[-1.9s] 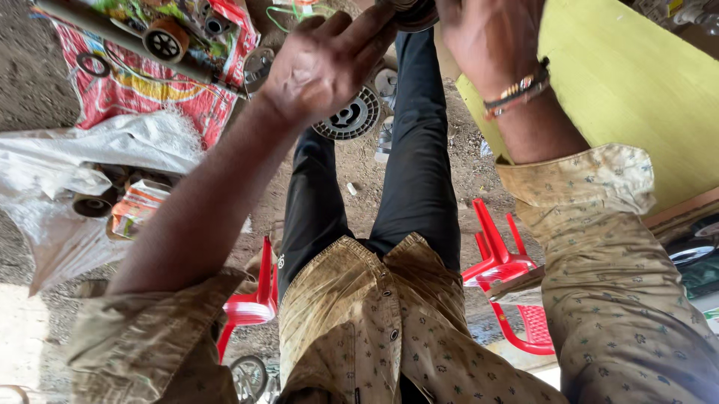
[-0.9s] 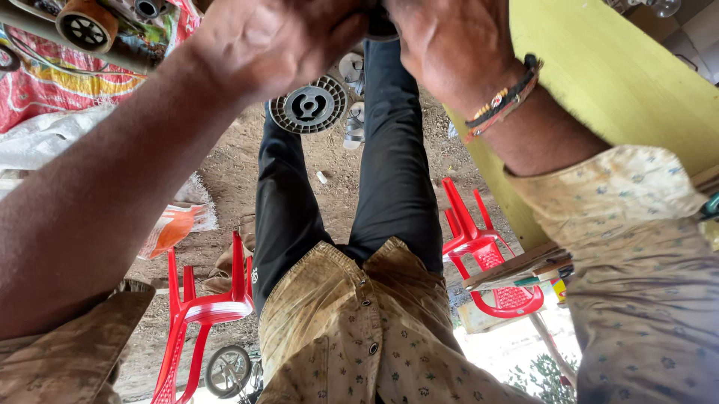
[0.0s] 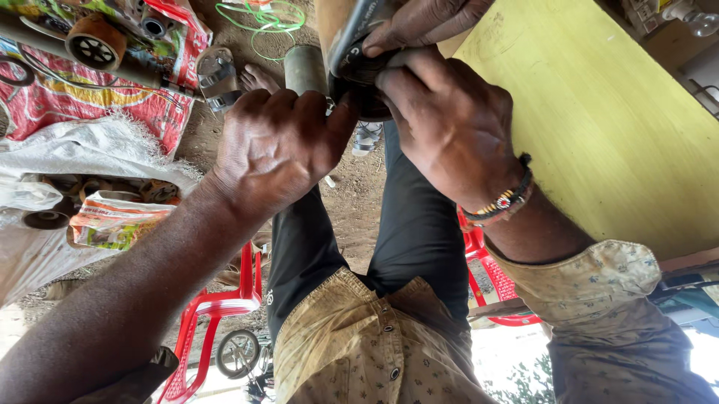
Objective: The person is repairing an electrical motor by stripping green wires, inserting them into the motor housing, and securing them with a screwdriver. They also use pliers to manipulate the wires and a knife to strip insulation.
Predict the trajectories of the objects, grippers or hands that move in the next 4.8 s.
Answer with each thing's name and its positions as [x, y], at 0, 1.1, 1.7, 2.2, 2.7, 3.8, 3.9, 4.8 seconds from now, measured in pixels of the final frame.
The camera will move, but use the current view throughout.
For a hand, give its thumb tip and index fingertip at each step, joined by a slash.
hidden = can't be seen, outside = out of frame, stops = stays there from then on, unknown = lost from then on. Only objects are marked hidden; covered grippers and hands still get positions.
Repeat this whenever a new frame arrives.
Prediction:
black screwdriver with white tape: hidden hidden hidden hidden outside [543, 138] [562, 105] [515, 103]
left hand: [331, 102]/[341, 98] [281, 54]/[286, 47] [299, 49]/[279, 22] [323, 59]/[311, 26] [352, 100]/[351, 70] [298, 124]/[287, 96] [296, 127]/[284, 99] [295, 136]/[309, 117]
right hand: [401, 98]/[388, 84] [390, 173]/[393, 150] [597, 318]/[605, 319] [667, 279]/[674, 277] outside [450, 122]/[453, 116] [461, 111]/[462, 106] [414, 119]/[428, 115]

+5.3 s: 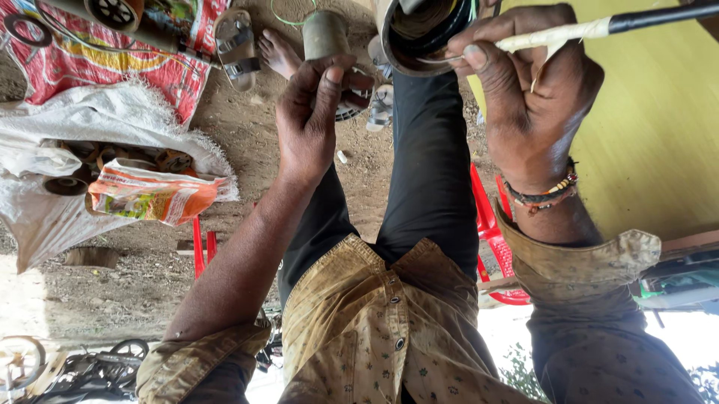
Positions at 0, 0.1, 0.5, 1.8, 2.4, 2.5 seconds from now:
black screwdriver with white tape: [595, 28] [597, 27] [560, 77] outside outside outside
left hand: [335, 72]/[351, 61] [336, 75]/[353, 65] [353, 86]/[365, 73] [374, 45]/outside stops
right hand: [476, 39]/[491, 38] [477, 37]/[490, 33] [455, 44]/[468, 33] [444, 19]/[463, 6] [451, 17]/outside [450, 13]/outside

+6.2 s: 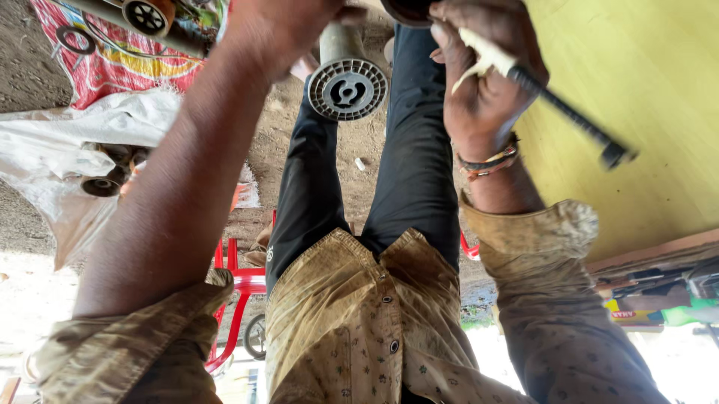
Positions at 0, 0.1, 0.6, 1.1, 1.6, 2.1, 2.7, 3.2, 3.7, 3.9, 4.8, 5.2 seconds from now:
black screwdriver with white tape: [526, 81] [521, 87] [488, 105] outside outside outside [465, 56] [445, 87] [424, 81] [404, 60] hidden hidden
green wire strand: outside outside outside outside outside outside outside outside outside outside outside [254, 67]
right hand: [442, 13]/[458, 10] [435, 20]/[454, 15] [400, 69]/[429, 53] [432, 38]/[449, 16] outside outside [407, 32]/[426, 20] [393, 70]/[390, 37] [391, 59]/[380, 28] [397, 65]/[407, 22] [292, 50]/[289, 36] [262, 112]/[266, 115]

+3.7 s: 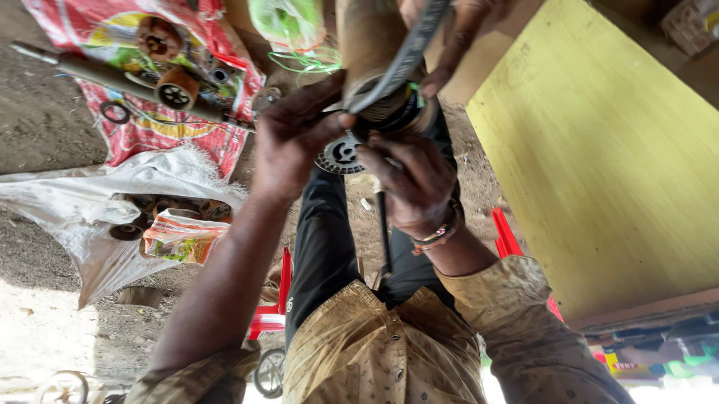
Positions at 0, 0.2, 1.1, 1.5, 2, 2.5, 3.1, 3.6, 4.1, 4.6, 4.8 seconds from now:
black screwdriver with white tape: [382, 219] [367, 206] hidden hidden [354, 226] stops
green wire strand: [306, 62] [306, 62] [299, 77] [256, 141] [307, 202] [300, 261] [171, 330] [208, 383] outside outside outside
left hand: [349, 118]/[340, 73] [339, 129]/[338, 101] [338, 242]/[313, 223] [344, 239]/[322, 220] [311, 231]/[336, 225] [248, 272]/[257, 272] [173, 371]/[188, 339] outside/[238, 386] outside outside outside
right hand: [373, 165]/[362, 148] [378, 167]/[384, 140] [300, 116]/[298, 103] [274, 172]/[277, 173] [344, 236]/[343, 229] [368, 274]/[364, 264] [275, 350]/[263, 327] outside outside outside outside

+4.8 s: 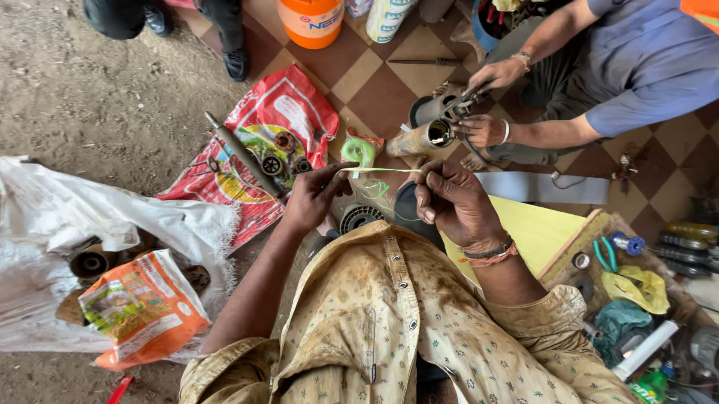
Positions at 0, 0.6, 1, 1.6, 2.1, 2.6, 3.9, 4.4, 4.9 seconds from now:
green wire strand: [376, 172] [430, 168] [415, 192] [414, 206] [409, 228] [413, 216] [412, 168] [441, 179] [443, 186]
left hand: [345, 175]/[354, 168] [392, 196]/[389, 202] [395, 208]/[384, 214] [399, 223]/[407, 193] [404, 236]/[413, 216] [397, 221]/[396, 214] [384, 163]/[385, 161] [395, 169]/[398, 170] [379, 183]/[382, 188]
right hand: [437, 175]/[425, 178] [504, 163]/[495, 146] [484, 156]/[477, 148] [422, 208]/[429, 190] [420, 231]/[422, 209] [412, 229]/[411, 205] [400, 209]/[398, 192] [411, 199]/[408, 171] [420, 209]/[413, 189]

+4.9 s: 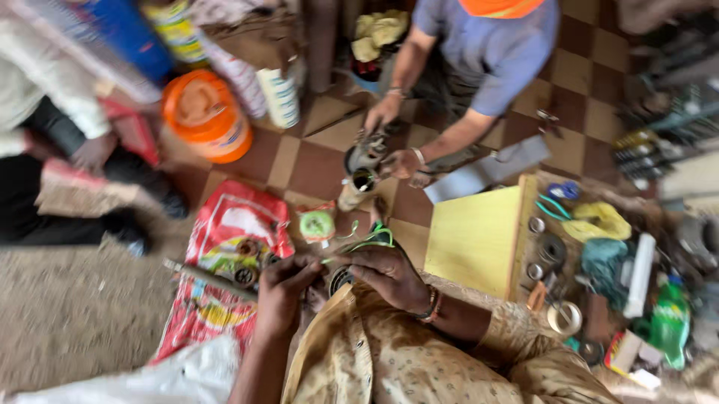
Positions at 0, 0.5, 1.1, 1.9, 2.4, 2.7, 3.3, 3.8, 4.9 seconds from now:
green wire strand: [365, 241] [377, 239] [394, 210] [418, 229] [418, 230] [413, 222] [416, 219] [401, 214] [386, 230]
orange-handled pliers: [540, 291] [540, 291] [540, 291] [540, 291] [540, 291] [560, 309] [444, 243] [435, 224] [436, 220]
left hand: [315, 265]/[320, 267] [341, 254]/[345, 257] [369, 225]/[372, 227] [390, 234]/[394, 230] [390, 239]/[393, 237] [394, 231]/[394, 231] [398, 228]/[398, 227] [383, 226]/[384, 225] [379, 251]/[378, 247]
right hand: [355, 270]/[342, 258] [384, 268]/[370, 252] [397, 229]/[388, 219] [435, 263]/[424, 258] [545, 340]/[566, 330] [559, 359]/[563, 350] [431, 295]/[425, 293] [418, 274]/[410, 273] [404, 251]/[401, 248]

